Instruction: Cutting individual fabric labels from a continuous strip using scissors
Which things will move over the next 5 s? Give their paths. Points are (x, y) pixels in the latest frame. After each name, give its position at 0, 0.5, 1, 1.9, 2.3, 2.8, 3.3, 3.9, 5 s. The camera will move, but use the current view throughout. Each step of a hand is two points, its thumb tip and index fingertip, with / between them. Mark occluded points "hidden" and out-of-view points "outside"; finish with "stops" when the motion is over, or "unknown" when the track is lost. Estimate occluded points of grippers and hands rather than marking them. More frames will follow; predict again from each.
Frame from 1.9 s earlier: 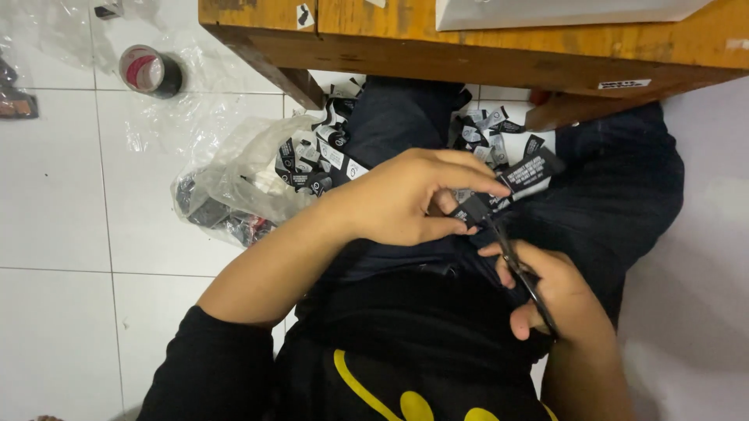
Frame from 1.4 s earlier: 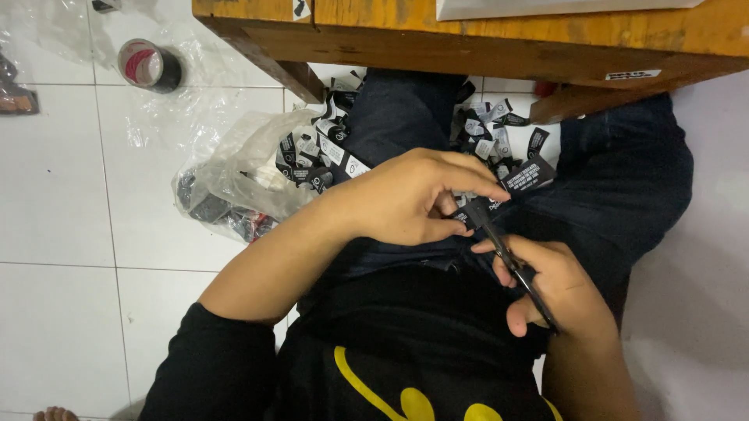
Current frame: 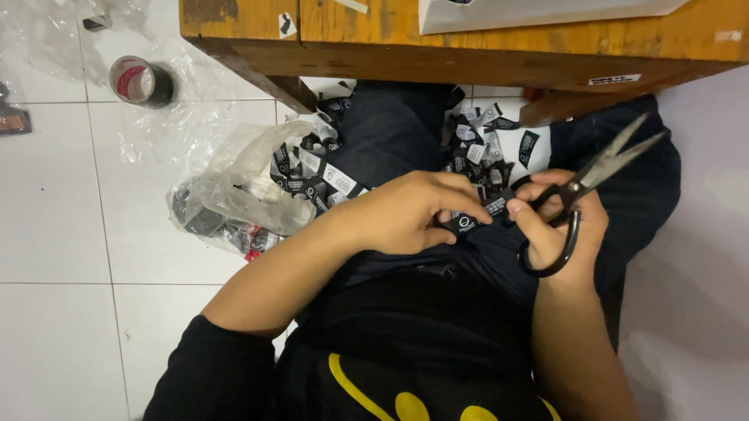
black-handled scissors: (573, 192) (528, 248) (488, 262) (480, 258) (506, 231) (591, 203) (610, 195) (518, 263) (485, 246)
black printed fabric label strip: (477, 215) (463, 193) (463, 203) (446, 210) (446, 226) (472, 213) (492, 206) (458, 187) (445, 201)
left hand: (452, 238)/(487, 221) (440, 227)/(483, 181) (446, 235)/(488, 186) (439, 236)/(484, 184) (442, 241)/(499, 175) (435, 239)/(489, 207) (444, 229)/(481, 213) (442, 200)/(478, 178) (444, 212)/(486, 183)
right hand: (513, 201)/(542, 178) (501, 303)/(500, 233) (476, 328)/(453, 244) (462, 306)/(452, 251) (454, 242)/(482, 222) (527, 206)/(562, 191) (548, 203)/(583, 180) (497, 318)/(488, 242) (463, 306)/(460, 242)

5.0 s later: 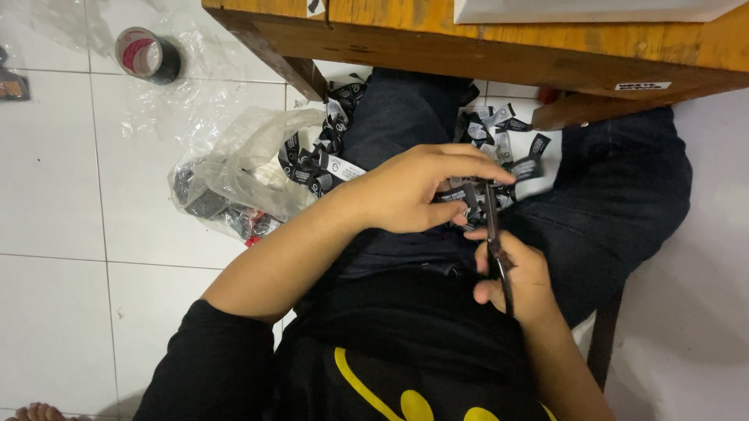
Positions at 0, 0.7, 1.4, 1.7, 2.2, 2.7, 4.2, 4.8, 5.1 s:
black-handled scissors: (495, 243) (580, 206) (560, 231) (498, 253) (486, 246) (504, 251) (525, 208) (602, 193) (621, 193)
black printed fabric label strip: (462, 195) (484, 209) (475, 198) (467, 197) (462, 196) (444, 205) (460, 214) (492, 213) (500, 207)
left hand: (460, 206)/(507, 178) (461, 216)/(517, 173) (457, 225)/(497, 195) (456, 215)/(499, 186) (457, 217)/(498, 191) (453, 218)/(500, 189) (466, 223)/(511, 135) (460, 239)/(499, 222) (461, 234)/(498, 216)
right hand: (470, 303)/(468, 238) (524, 207)/(551, 194) (528, 291)/(529, 207) (488, 334)/(471, 245) (472, 323)/(459, 243) (473, 316)/(474, 238) (472, 218)/(497, 201) (540, 202)/(575, 177) (560, 198)/(595, 173)

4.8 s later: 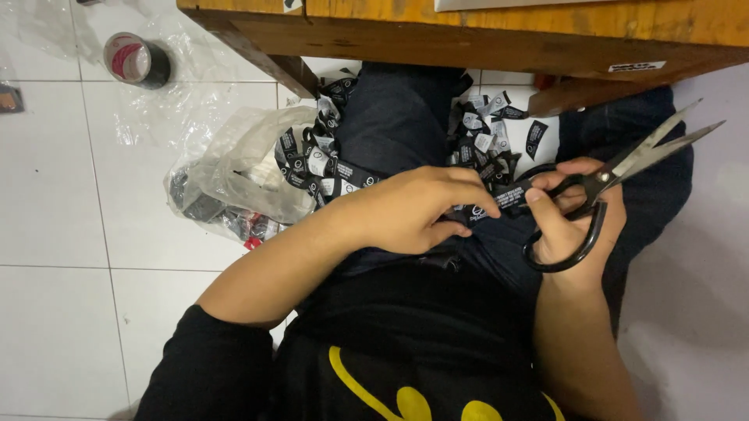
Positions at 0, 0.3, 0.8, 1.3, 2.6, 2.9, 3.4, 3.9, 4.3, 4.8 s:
black-handled scissors: (599, 182) (619, 182) (500, 246) (480, 239) (518, 208) (556, 196) (564, 195) (514, 216) (545, 201) (572, 200)
black printed fabric label strip: (487, 207) (495, 200) (458, 171) (455, 184) (464, 211) (465, 199) (465, 202) (447, 186) (464, 203) (476, 200)
left hand: (454, 234)/(493, 216) (455, 229)/(492, 210) (446, 183)/(481, 154) (442, 203)/(483, 174) (454, 221)/(500, 174) (453, 213)/(476, 185) (468, 211)/(473, 193) (455, 188)/(459, 180) (468, 203)/(477, 199) (464, 209)/(466, 201)
right hand: (536, 194)/(571, 167) (556, 189)/(591, 162) (479, 297)/(476, 236) (470, 301)/(457, 237) (461, 221)/(484, 203) (502, 209)/(532, 183) (508, 204)/(541, 175) (483, 280)/(491, 190) (490, 208)/(521, 190) (520, 211)/(548, 183)

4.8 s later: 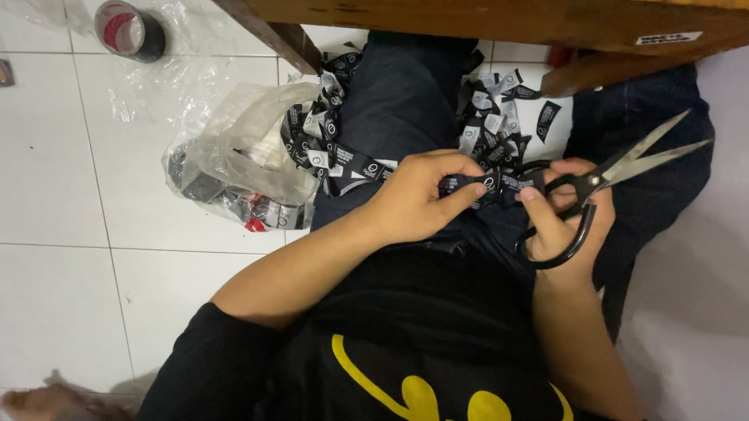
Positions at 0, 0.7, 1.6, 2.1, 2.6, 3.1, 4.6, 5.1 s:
black-handled scissors: (588, 185) (607, 182) (498, 222) (489, 222) (488, 222) (487, 229) (533, 210) (552, 185)
black printed fabric label strip: (487, 184) (492, 181) (454, 147) (448, 156) (444, 164) (442, 168) (454, 183) (467, 195)
left hand: (475, 193)/(478, 184) (458, 191)/(461, 187) (469, 145)/(474, 143) (466, 163)/(479, 129) (470, 181)/(482, 156) (471, 179)/(476, 166) (472, 198)/(483, 170) (481, 213)/(486, 168)
right hand: (531, 196)/(563, 166) (548, 186)/(582, 162) (497, 294)/(467, 213) (476, 290)/(461, 212) (478, 290)/(458, 211) (482, 302)/(458, 216) (485, 265)/(499, 196) (487, 203)/(520, 173)

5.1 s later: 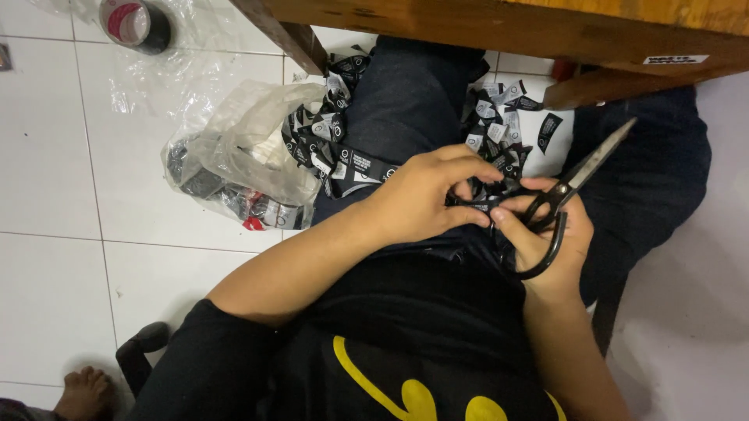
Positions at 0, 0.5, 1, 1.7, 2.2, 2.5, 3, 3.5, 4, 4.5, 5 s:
black-handled scissors: (559, 195) (607, 188) (590, 193) (504, 233) (497, 226) (496, 225) (496, 225) (559, 201) (634, 192) (545, 219) (497, 234)
black printed fabric label strip: (475, 202) (492, 200) (458, 169) (459, 165) (454, 170) (453, 171) (454, 171) (475, 192) (503, 189) (453, 167) (458, 162)
left hand: (489, 221)/(497, 176) (467, 205)/(471, 198) (466, 177)/(474, 170) (472, 169)/(492, 145) (474, 175)/(494, 144) (474, 177)/(493, 145) (475, 178)/(496, 145) (474, 200)/(507, 145) (460, 202)/(491, 158) (464, 173)/(473, 160) (468, 169)/(484, 146)
right hand: (494, 211)/(527, 182) (539, 203)/(579, 170) (582, 235)/(562, 172) (495, 310)/(473, 220) (489, 300)/(467, 217) (492, 286)/(468, 218) (478, 271)/(465, 220) (499, 215)/(534, 177) (572, 199)/(610, 167) (551, 265)/(520, 224) (497, 295)/(462, 215)

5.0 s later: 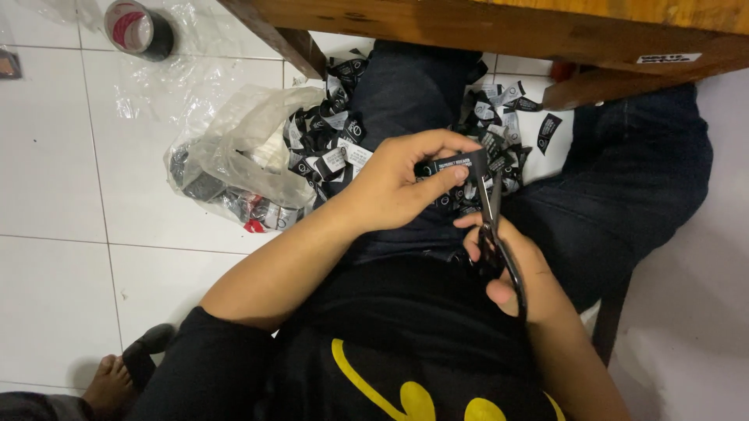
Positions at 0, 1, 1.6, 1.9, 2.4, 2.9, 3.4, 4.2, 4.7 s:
black-handled scissors: (493, 236) (487, 227) (502, 221) (540, 196) (637, 185) (533, 218) (493, 244) (490, 234) (487, 233)
black printed fabric label strip: (452, 165) (448, 171) (450, 176) (463, 202) (504, 194) (442, 163) (445, 167) (451, 173) (451, 174)
left hand: (462, 171)/(477, 148) (459, 181)/(477, 140) (461, 185)/(479, 138) (465, 211)/(494, 162) (459, 209)/(473, 193) (450, 169)/(461, 169) (454, 169)/(465, 176) (462, 173)/(471, 179) (463, 173)/(472, 179)
right hand: (493, 298)/(459, 217) (474, 263)/(457, 212) (476, 273)/(469, 208) (486, 213)/(517, 170) (573, 197)/(611, 155) (541, 261)/(512, 217) (509, 325)/(456, 228) (474, 285)/(455, 219) (465, 276)/(454, 224)

